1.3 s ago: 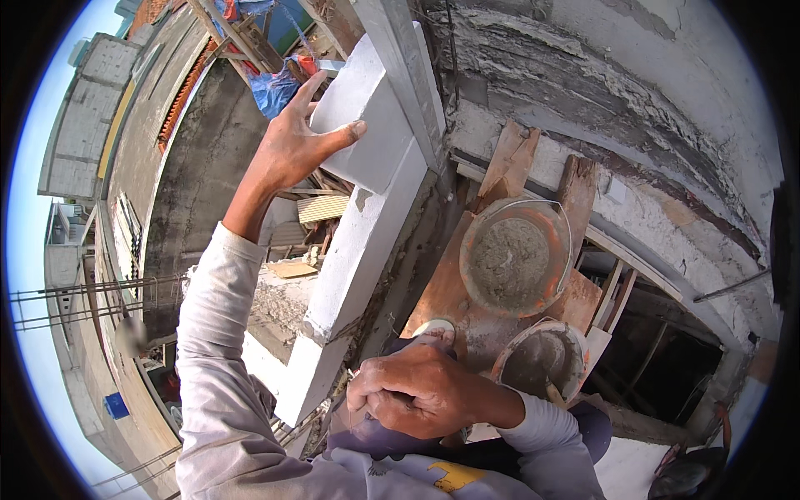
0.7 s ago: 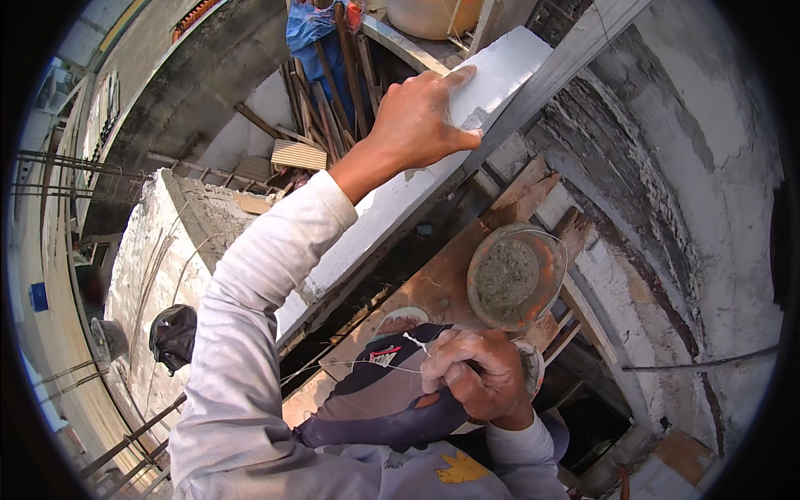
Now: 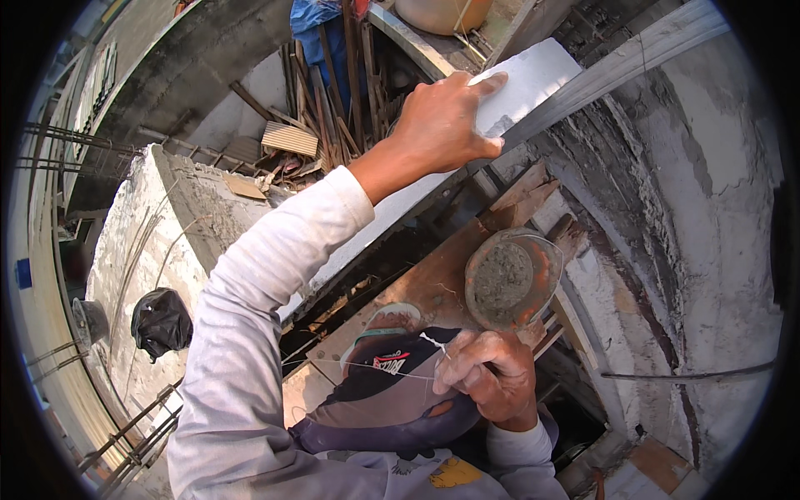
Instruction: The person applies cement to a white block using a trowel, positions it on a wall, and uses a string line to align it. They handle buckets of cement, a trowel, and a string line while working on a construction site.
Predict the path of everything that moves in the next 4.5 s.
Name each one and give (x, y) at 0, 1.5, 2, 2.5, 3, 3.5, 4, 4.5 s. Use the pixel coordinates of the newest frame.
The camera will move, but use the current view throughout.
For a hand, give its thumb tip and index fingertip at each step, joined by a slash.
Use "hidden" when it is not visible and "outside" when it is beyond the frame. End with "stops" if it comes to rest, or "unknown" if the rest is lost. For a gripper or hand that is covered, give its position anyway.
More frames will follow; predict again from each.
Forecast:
thin white string line: (410, 374) (558, 348) (544, 295) (510, 286) (540, 305) (421, 273) (421, 211) (411, 231)
left hand: (494, 141)/(494, 79) (507, 126)/(494, 90) (579, 268)/(568, 248) (449, 140)/(438, 63) (485, 123)/(452, 66) (487, 124)/(452, 68) (489, 125)/(453, 71) (492, 125)/(457, 73)
right hand: (466, 369)/(450, 371) (685, 304)/(674, 266) (592, 263)/(583, 216) (484, 326)/(516, 297) (520, 348)/(550, 319) (443, 167)/(484, 158) (416, 166)/(469, 148) (418, 166)/(470, 148)

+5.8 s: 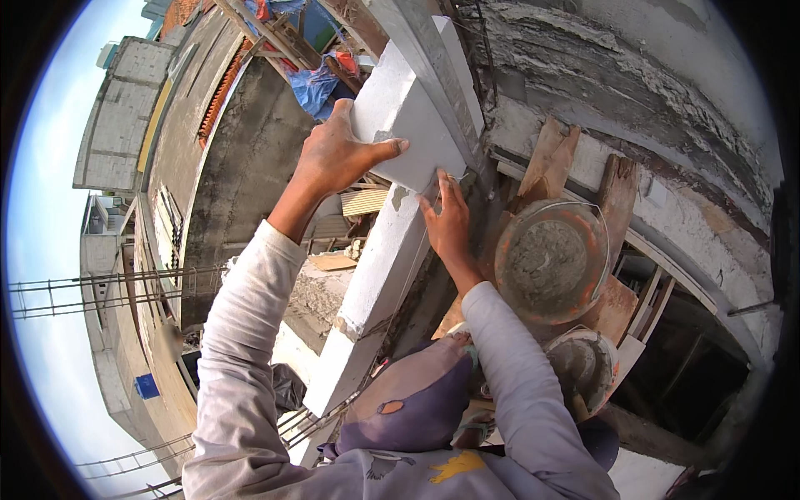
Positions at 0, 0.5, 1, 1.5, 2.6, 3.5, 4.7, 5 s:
thin white string line: (419, 269) (444, 260) (440, 215) (353, 58) (397, 170) (369, 410) (399, 410) outside
left hand: (405, 149)/(357, 120) (357, 153)/(345, 138) (333, 145)/(356, 125) (291, 39)/(311, 42) (331, 27)/(344, 20) (409, 79)/(409, 74) (330, 473)/(339, 463) outside
right hand: (421, 199)/(441, 168) (473, 189)/(477, 157) (459, 108)/(441, 67) (391, 65)/(393, 74) outside/(392, 14) outside (633, 112)/(608, 115) unknown

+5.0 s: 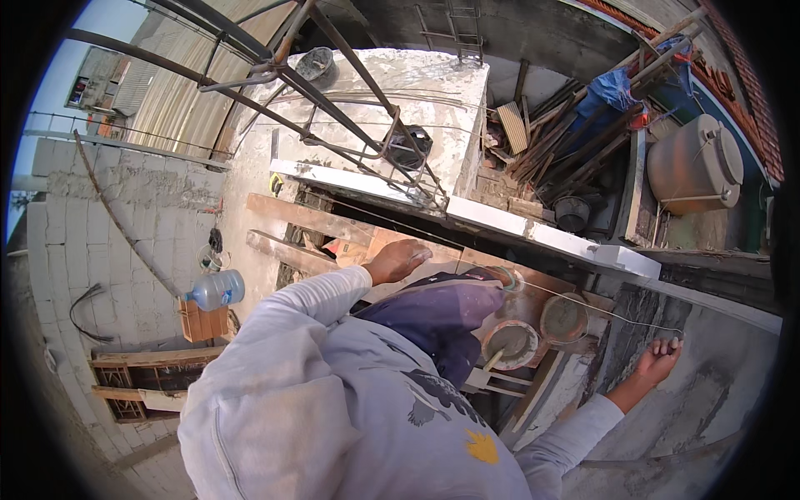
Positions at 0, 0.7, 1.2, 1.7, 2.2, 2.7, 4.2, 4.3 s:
thin white string line: (550, 291) (388, 273) (238, 239) (265, 244) (234, 180) (210, 153) (214, 158) (216, 158)
left hand: (427, 259)/(429, 255) (347, 289)/(366, 282) (228, 285)/(246, 275) (239, 224)/(258, 222) (212, 172)/(218, 170) (204, 169)/(211, 165) (211, 165)/(214, 165) (210, 164)/(214, 164)
right hand: (677, 339)/(677, 328) (395, 245)/(389, 255) (244, 211)/(253, 220) (267, 236)/(277, 247) (267, 149)/(272, 158) (216, 145)/(223, 148) (201, 149)/(198, 148) (204, 150)/(202, 149)

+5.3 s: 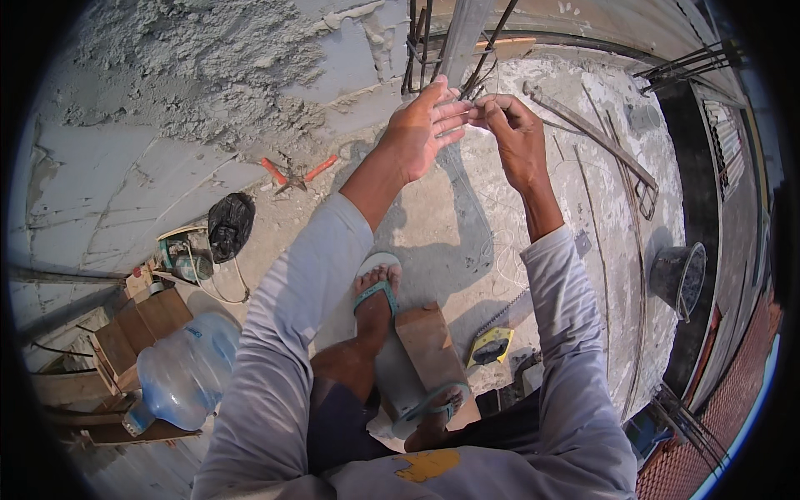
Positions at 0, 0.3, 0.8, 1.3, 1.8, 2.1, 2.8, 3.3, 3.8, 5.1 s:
thin white string line: (470, 119) (445, 63) (460, 85) (451, 95) (427, 70) (436, 56) (417, 17) (472, 43) (516, 71) (497, 31)
left hand: (438, 79)/(451, 89) (412, 80)/(417, 80) (405, 71)/(420, 80) (397, 80)/(400, 75) (419, 71)/(412, 74) (422, 59)/(418, 61) (417, 35)/(418, 31) (458, 45)/(457, 46) (497, 60)/(493, 55) (493, 70)/(499, 70)
right hand: (486, 105)/(475, 102) (491, 72)/(476, 62) (487, 77)/(480, 69) (480, 102)/(469, 89) (447, 68)/(430, 68) (461, 49)/(449, 54) (477, 14)/(469, 22) (485, 55)/(486, 37) (532, 60)/(504, 63) outside

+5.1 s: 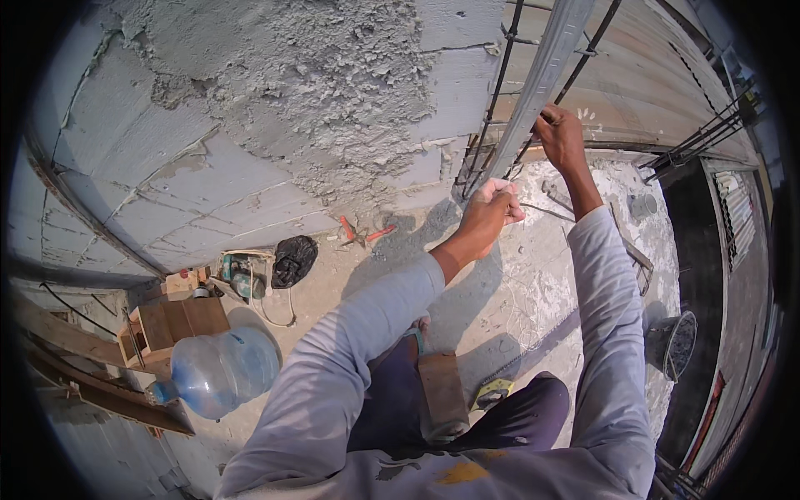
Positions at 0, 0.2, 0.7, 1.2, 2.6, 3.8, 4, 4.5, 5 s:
thin white string line: (520, 162) (516, 179) (504, 189) (499, 192) (516, 292) hidden hidden hidden hidden
left hand: (513, 192)/(517, 190) (509, 205)/(514, 204) (507, 222)/(510, 224) (508, 227)/(510, 231) (518, 311)/(520, 307) unknown
right hand: (529, 112)/(527, 105) (520, 120)/(520, 104) (511, 121)/(514, 117) (505, 117)/(501, 114) (509, 370)/(502, 357) unknown

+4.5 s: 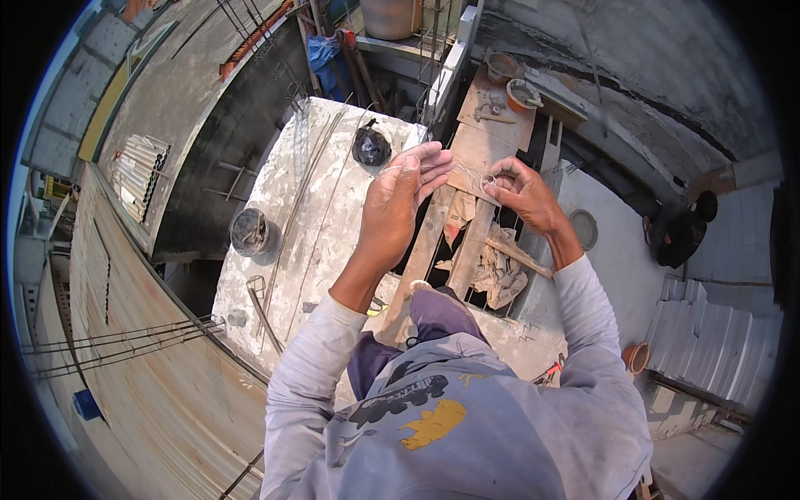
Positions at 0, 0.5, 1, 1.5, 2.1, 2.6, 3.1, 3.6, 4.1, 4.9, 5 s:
thin white string line: (475, 179) (501, 163) (592, 174) (651, 227) (715, 255) (671, 235) (649, 269) (623, 303) (611, 334) (633, 345) (628, 335)
left hand: (411, 156)/(435, 146) (433, 113)/(461, 110) (464, 109)/(491, 112) (539, 145)/(563, 152) (687, 269)/(680, 257) (679, 257)/(668, 240) (630, 288)/(646, 263) (636, 306)/(641, 299) (626, 325)/(623, 315) (636, 318)/(640, 302) (651, 331)/(659, 312)
right hand: (489, 189)/(488, 178) (546, 184)/(541, 160) (660, 229)/(668, 211) (721, 327)/(728, 312) unknown

